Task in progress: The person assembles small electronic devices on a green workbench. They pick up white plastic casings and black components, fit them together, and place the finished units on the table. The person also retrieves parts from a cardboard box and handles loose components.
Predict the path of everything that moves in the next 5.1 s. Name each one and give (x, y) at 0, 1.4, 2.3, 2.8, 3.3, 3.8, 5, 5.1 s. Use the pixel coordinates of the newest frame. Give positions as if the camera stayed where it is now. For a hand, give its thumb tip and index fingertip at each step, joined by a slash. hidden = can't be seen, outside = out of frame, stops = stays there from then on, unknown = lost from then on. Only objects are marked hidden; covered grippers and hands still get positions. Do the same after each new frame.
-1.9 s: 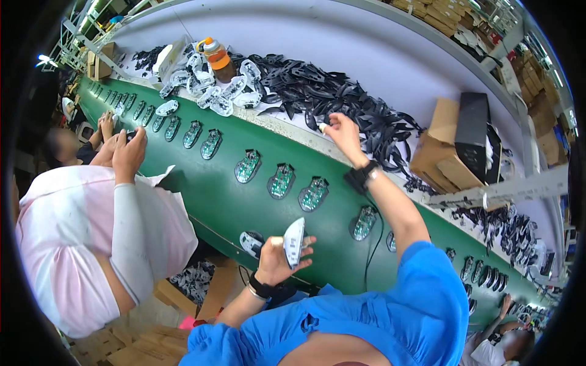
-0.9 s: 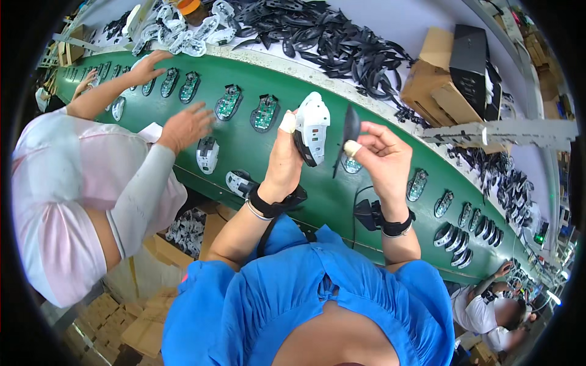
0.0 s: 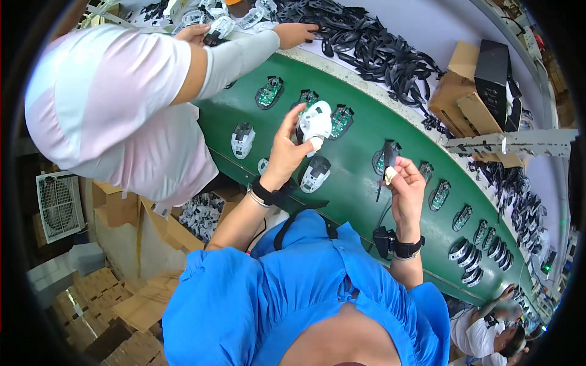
white mouse casing: (314, 123) (152, 41) hidden hidden hidden hidden hidden hidden
black curved side panel: (388, 162) (340, 113) (380, 182) (376, 196) (402, 205) (324, 174) hidden hidden
white and gray mouse casing: (315, 174) (315, 174) (315, 174) (326, 180) (349, 188) (300, 191) (348, 174) (355, 182)
left hand: (319, 139)/(307, 107) (147, 42)/(150, 51) (264, 155)/(259, 140) (326, 190)/(314, 172) (346, 201)/(346, 161) (294, 187)/(304, 174) (334, 195)/(353, 154) (343, 203)/(360, 160)
right hand: (389, 170)/(392, 158) (359, 136)/(360, 132) (385, 187)/(387, 177) (375, 195)/(378, 189) (397, 197)/(400, 189) (326, 173)/(331, 170) (381, 146)/(375, 139) (391, 151)/(386, 138)

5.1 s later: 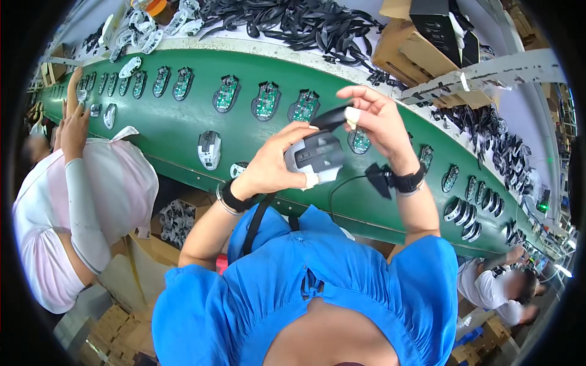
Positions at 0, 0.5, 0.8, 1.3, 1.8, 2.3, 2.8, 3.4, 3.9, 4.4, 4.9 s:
white and gray mouse casing: (315, 156) (293, 145) (295, 154) (290, 156) (303, 144) (308, 247) (350, 186) (434, 212) stops
black curved side panel: (331, 117) (344, 139) (320, 144) (313, 148) (327, 136) (318, 256) (355, 189) hidden hidden hidden hidden
white and gray mouse casing: (239, 170) (239, 170) (239, 170) (239, 170) (239, 170) (239, 170) (239, 170) (256, 189) (247, 156) (284, 179) (301, 197)
black curved side panel: hidden hidden hidden hidden hidden hidden hidden hidden (350, 50) (295, 148) (320, 135)
left hand: (310, 180)/(317, 133) (291, 134)/(292, 121) (288, 131)/(294, 125) (290, 135)/(288, 126) (314, 176)/(300, 132) (311, 267)/(308, 221) (327, 217)/(329, 181) (249, 190)/(257, 170) (250, 163)/(241, 152) (284, 199)/(290, 157) (304, 210)/(298, 165)
right hand: (346, 116)/(339, 104) (347, 141)/(349, 138) (322, 158)/(327, 149) (314, 165)/(317, 150) (318, 160)/(317, 141) (316, 264)/(308, 217) (359, 175)/(369, 162) (353, 158)/(359, 148) (348, 63)/(345, 57) (305, 140)/(305, 142) (329, 138)/(331, 140)

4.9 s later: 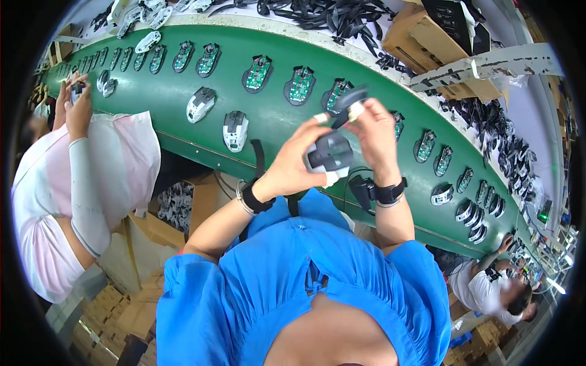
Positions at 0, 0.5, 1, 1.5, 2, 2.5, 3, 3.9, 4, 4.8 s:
white and gray mouse casing: (330, 156) (296, 139) (291, 138) (297, 141) (298, 196) (418, 167) (423, 185) stops
black curved side panel: (348, 103) (321, 132) (319, 132) (328, 135) (315, 205) (422, 172) hidden hidden hidden hidden
white and gray mouse casing: (235, 131) (235, 131) (235, 131) (235, 131) (235, 131) (235, 131) (243, 131) (241, 131) (245, 135) (289, 131)
black curved side panel: hidden hidden hidden hidden hidden hidden (369, 45) (361, 159) (354, 163) (311, 127)
left hand: (330, 172)/(327, 128) (298, 117)/(302, 112) (301, 135)/(292, 112) (306, 174)/(297, 118) (308, 216)/(308, 170) (320, 168)/(317, 129) (253, 137)/(231, 123) (254, 131)/(236, 115) (255, 128)/(242, 116) (292, 118)/(284, 105)
right hand: (356, 107)/(358, 109) (323, 150)/(324, 136) (320, 146)/(319, 131) (329, 146)/(327, 115) (314, 213)/(304, 168) (408, 163)/(432, 168) (368, 53)/(378, 47) (364, 169)/(367, 154) (365, 164)/(365, 148) (309, 148)/(315, 144)

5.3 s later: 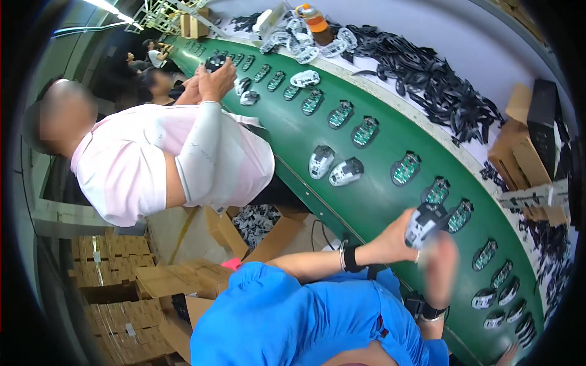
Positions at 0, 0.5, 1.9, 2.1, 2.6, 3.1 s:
white and gray mouse casing: (425, 225) (419, 255) (493, 348) stops
black curved side panel: (438, 229) (425, 263) hidden hidden hidden hidden
left hand: (425, 250)/(421, 210) (404, 272)/(430, 235) (390, 222)/(400, 206) (400, 218)/(411, 208) (393, 209)/(403, 203) (398, 203)/(407, 197)
right hand: (426, 245)/(429, 234) (432, 263)/(438, 231) (537, 240)/(548, 236) (557, 161)/(561, 152) (558, 145)/(558, 142) (569, 155)/(568, 156)

